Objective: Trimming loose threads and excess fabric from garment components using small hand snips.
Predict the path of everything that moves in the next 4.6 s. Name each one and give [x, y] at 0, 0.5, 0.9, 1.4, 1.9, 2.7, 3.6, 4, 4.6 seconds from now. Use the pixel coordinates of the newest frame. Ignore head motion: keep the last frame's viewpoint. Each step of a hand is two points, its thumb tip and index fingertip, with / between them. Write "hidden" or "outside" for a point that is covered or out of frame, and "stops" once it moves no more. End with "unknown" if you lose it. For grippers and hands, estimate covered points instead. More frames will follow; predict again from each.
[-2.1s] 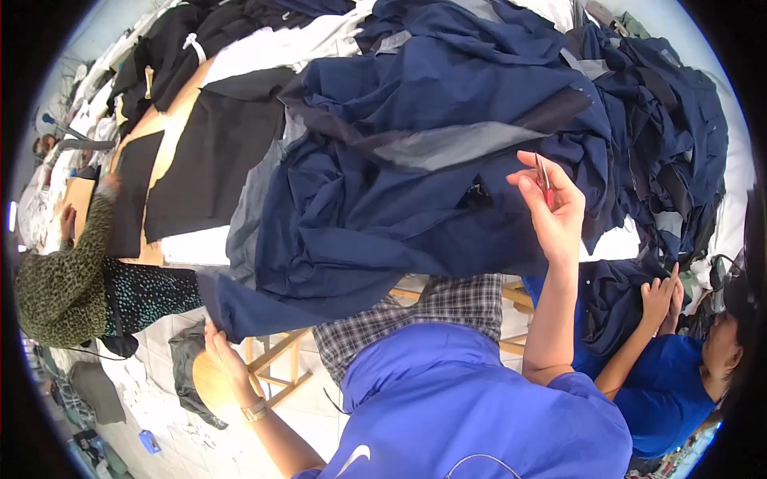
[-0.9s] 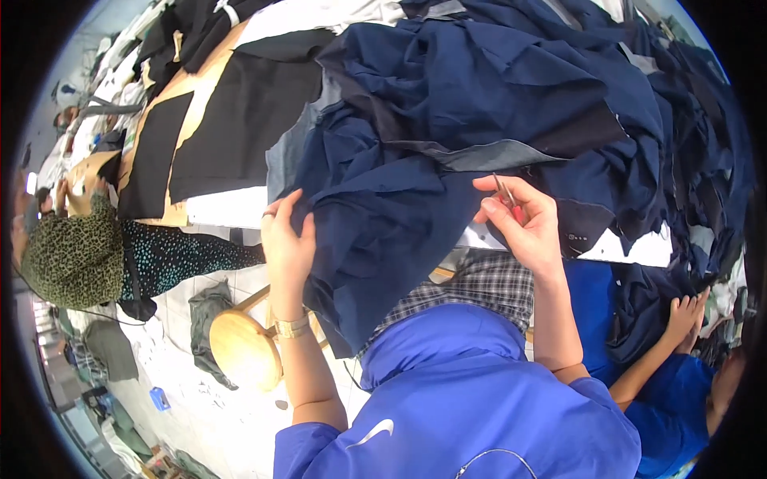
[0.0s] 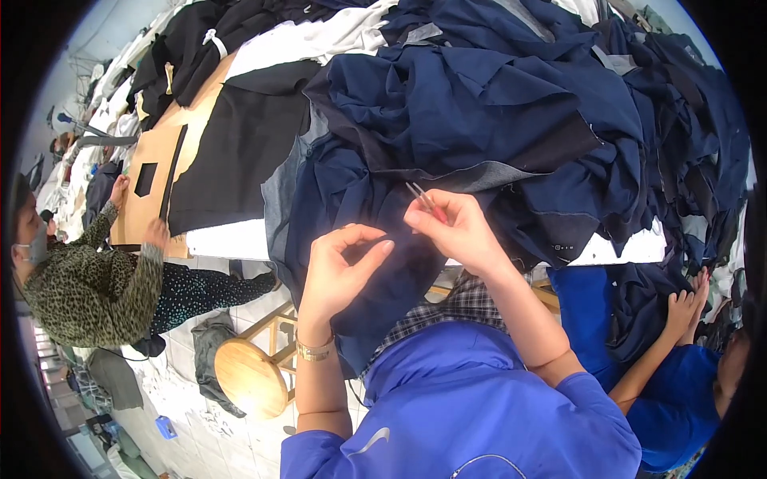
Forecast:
red-handled thread snips: [430, 206] [420, 218] [420, 217] [416, 217] [393, 289] [390, 234] [387, 223] [396, 194] [394, 258]
navy garment with gray facing: [366, 228] [366, 227] [362, 228] [360, 224] [351, 230] [336, 243] [343, 239] stops
left hand: [388, 248]/[384, 240] [387, 246]/[386, 239] [379, 248]/[378, 240] [375, 239]/[375, 225] [358, 263]/[369, 246] [361, 269]/[361, 259] [339, 253]/[367, 254] [362, 257]/[372, 252] [342, 256]/[371, 252]
right hand: [406, 218]/[408, 222] [402, 233]/[392, 203] [403, 230]/[391, 199] [402, 234]/[395, 210] [388, 287]/[376, 261] [372, 258]/[376, 255] [368, 238]/[377, 243] [388, 208]/[382, 214] [386, 263]/[366, 235]

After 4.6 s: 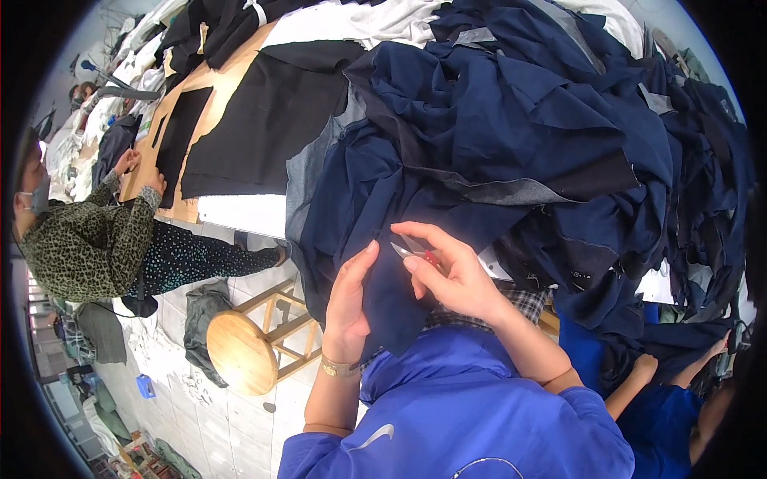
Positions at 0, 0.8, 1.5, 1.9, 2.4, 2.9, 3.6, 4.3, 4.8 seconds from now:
left hand: [363, 247]/[393, 247] [368, 244]/[399, 250] [379, 242]/[399, 247] stops
right hand: [411, 261]/[395, 230] [407, 263]/[393, 230] [413, 263]/[397, 225] [413, 258]/[398, 220] [413, 258]/[396, 221] [411, 260]/[395, 223] [423, 248]/[401, 216] stops

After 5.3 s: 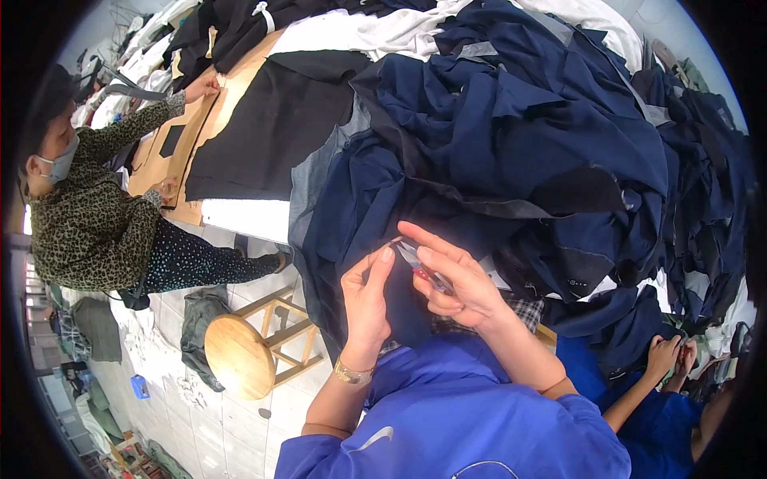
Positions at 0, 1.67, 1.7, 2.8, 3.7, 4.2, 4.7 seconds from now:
left hand: [386, 252]/[399, 243] [393, 263]/[402, 254] [393, 264]/[403, 256] [381, 261]/[405, 265] [382, 263]/[406, 266] [383, 264]/[407, 267] [382, 261]/[402, 252]
right hand: [426, 250]/[403, 229] [426, 259]/[408, 227] stops

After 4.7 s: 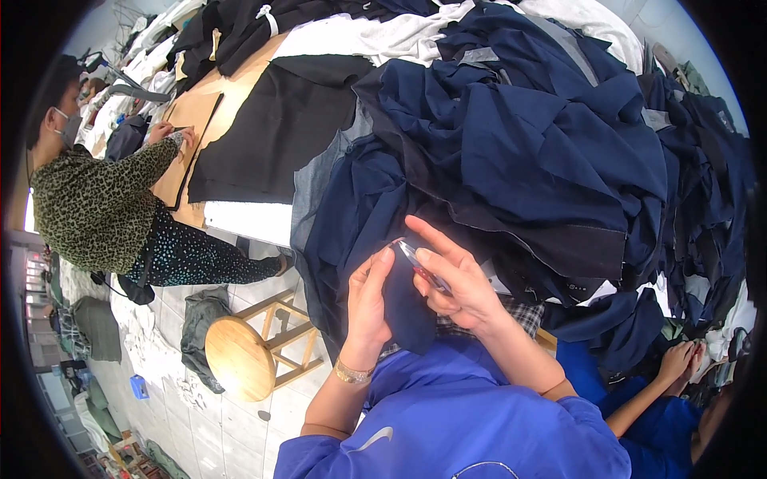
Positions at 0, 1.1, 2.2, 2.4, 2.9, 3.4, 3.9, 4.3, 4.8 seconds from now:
left hand: [382, 253]/[401, 245] [379, 252]/[402, 256] [380, 254]/[404, 259] [378, 254]/[402, 258] [386, 257]/[407, 262] [378, 254]/[400, 254] stops

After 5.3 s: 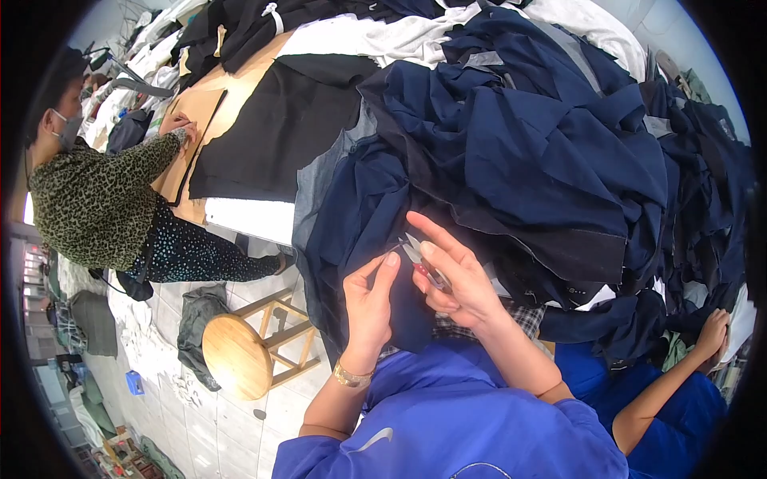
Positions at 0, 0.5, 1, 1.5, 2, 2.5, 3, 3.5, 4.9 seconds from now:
red-handled thread snips: [424, 262] [455, 235] [450, 212] [455, 207] [446, 236] [444, 236] [447, 233] [429, 249] [423, 263]
left hand: [393, 259]/[404, 250] [395, 258]/[405, 251] [402, 260]/[412, 257] [397, 253]/[411, 252] [398, 245]/[411, 244] [398, 249]/[410, 246] [400, 249]/[412, 246] [401, 247]/[413, 246] [378, 236]/[404, 240]
right hand: [428, 247]/[411, 220] [424, 247]/[417, 227] [421, 225]/[421, 232] [425, 216]/[427, 224] [429, 234]/[432, 223] [428, 233]/[428, 221] [429, 231]/[430, 219] [425, 247]/[420, 232] [433, 235]/[403, 213]

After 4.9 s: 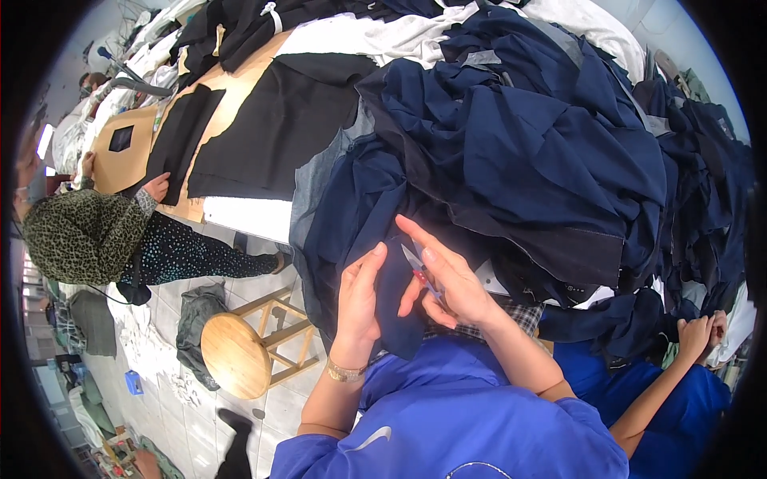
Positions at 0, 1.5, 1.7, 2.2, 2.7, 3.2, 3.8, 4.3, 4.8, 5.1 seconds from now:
red-handled thread snips: [421, 273] [420, 266] [416, 256] [431, 245] [418, 261] [443, 257] [444, 235] [449, 218] [447, 231] [456, 224]
left hand: [377, 245]/[402, 250] [389, 248]/[411, 258] [385, 240]/[405, 248] [385, 238]/[405, 242] [395, 246]/[407, 241] [396, 250]/[408, 244] [431, 265]/[415, 227] [414, 252]/[401, 212] [425, 258]/[410, 206] [421, 260]/[426, 236]
right hand: [431, 246]/[402, 223] [427, 247]/[406, 216] [418, 247]/[403, 209] [431, 236]/[410, 209] [419, 254]/[415, 236] [422, 247]/[426, 237] [420, 237]/[419, 247] [432, 224]/[423, 236] [422, 249]/[438, 253] [441, 262]/[453, 250]

